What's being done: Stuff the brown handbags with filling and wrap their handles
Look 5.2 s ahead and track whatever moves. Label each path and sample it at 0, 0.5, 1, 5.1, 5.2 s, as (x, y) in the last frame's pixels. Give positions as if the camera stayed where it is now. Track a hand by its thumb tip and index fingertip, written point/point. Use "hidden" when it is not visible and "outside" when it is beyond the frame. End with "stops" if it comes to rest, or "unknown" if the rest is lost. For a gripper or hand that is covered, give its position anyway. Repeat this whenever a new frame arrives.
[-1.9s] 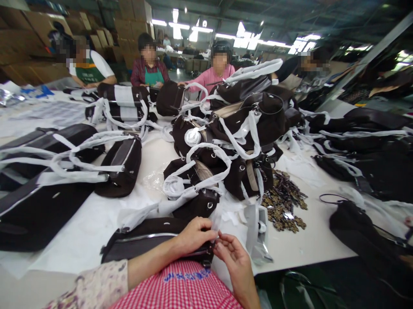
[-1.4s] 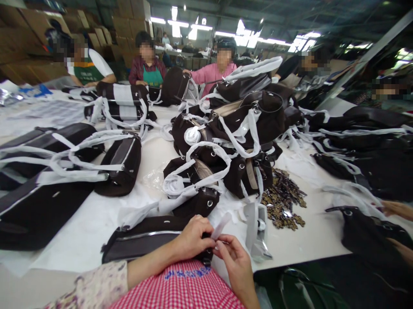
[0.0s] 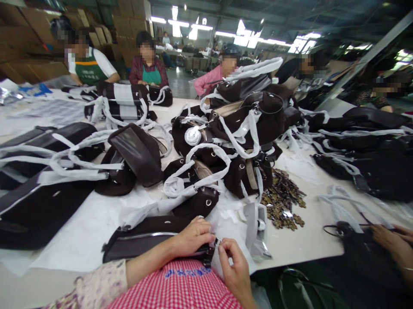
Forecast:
dark brown zippered handbag with white-wrapped handles: (158, 238) (158, 232) (161, 233) (82, 242) (88, 245)
white wrapping strip: (217, 257) (213, 269) (215, 224) hidden hidden
left hand: (215, 238)/(208, 247) (218, 251)/(209, 251) (218, 243)/(216, 246) (36, 211)/(37, 209) (51, 191)/(53, 187)
right hand: (221, 246)/(220, 254) (214, 235)/(211, 236) (216, 223)/(213, 223) unknown

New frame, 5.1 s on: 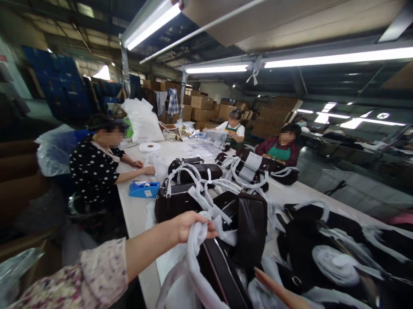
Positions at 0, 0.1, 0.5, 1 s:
dark brown zippered handbag with white-wrapped handles: (217, 275) (212, 277) (209, 254) (200, 241)
left hand: (209, 220)/(210, 220) (215, 212)/(217, 211) (211, 197)/(221, 221) (243, 256)/(246, 253)

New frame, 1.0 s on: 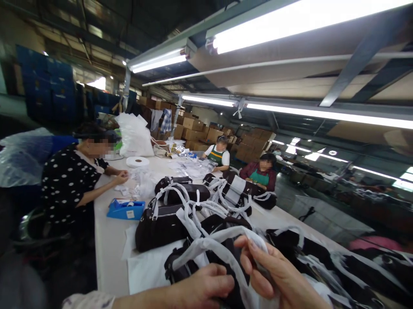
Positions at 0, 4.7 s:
dark brown zippered handbag with white-wrapped handles: (197, 268) (227, 297)
left hand: (238, 284)/(239, 281) (271, 247)/(262, 261)

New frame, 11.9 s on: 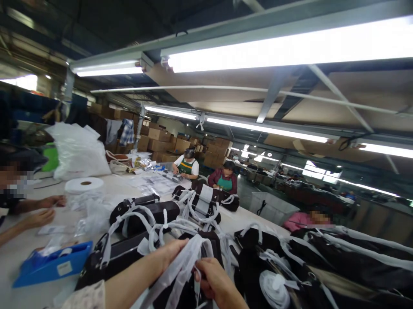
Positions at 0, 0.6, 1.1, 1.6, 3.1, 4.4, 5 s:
dark brown zippered handbag with white-wrapped handles: (187, 288) (210, 299) outside outside (230, 301) (149, 209) (149, 211)
left hand: (200, 237)/(194, 257) (221, 260)/(217, 258) (232, 270)/(229, 271) (225, 274)/(227, 285) outside/(223, 304) (172, 255)/(173, 258) outside

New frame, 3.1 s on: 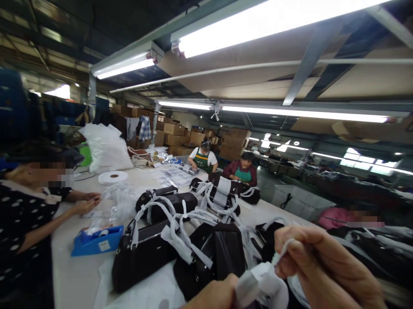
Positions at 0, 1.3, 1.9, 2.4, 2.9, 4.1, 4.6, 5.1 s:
dark brown zippered handbag with white-wrapped handles: (255, 296) (168, 199) stops
left hand: outside/(247, 298) (191, 242)/(193, 245) outside outside outside (249, 293)/(248, 299) (206, 272)/(210, 273) (178, 268)/(188, 263)
right hand: (284, 237)/(281, 244) outside outside unknown

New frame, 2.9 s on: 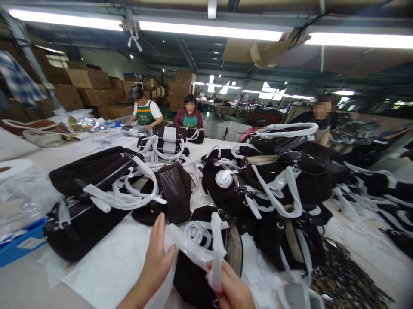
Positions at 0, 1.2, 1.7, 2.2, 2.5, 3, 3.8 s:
dark brown handbag with tan lining: (206, 259) (197, 254) (196, 244) (194, 252) (194, 253) (199, 253) (195, 251)
left hand: (179, 241)/(174, 220) (162, 203)/(166, 207) (133, 209)/(138, 207) (116, 219)/(125, 210) (122, 215)/(129, 212) (202, 262)/(205, 264) (198, 215)/(196, 208)
right hand: (211, 282)/(202, 274) (206, 219)/(206, 222) (245, 233)/(241, 229) (246, 235)/(244, 235) (205, 242)/(202, 238) (204, 250)/(199, 245) (208, 251)/(204, 243)

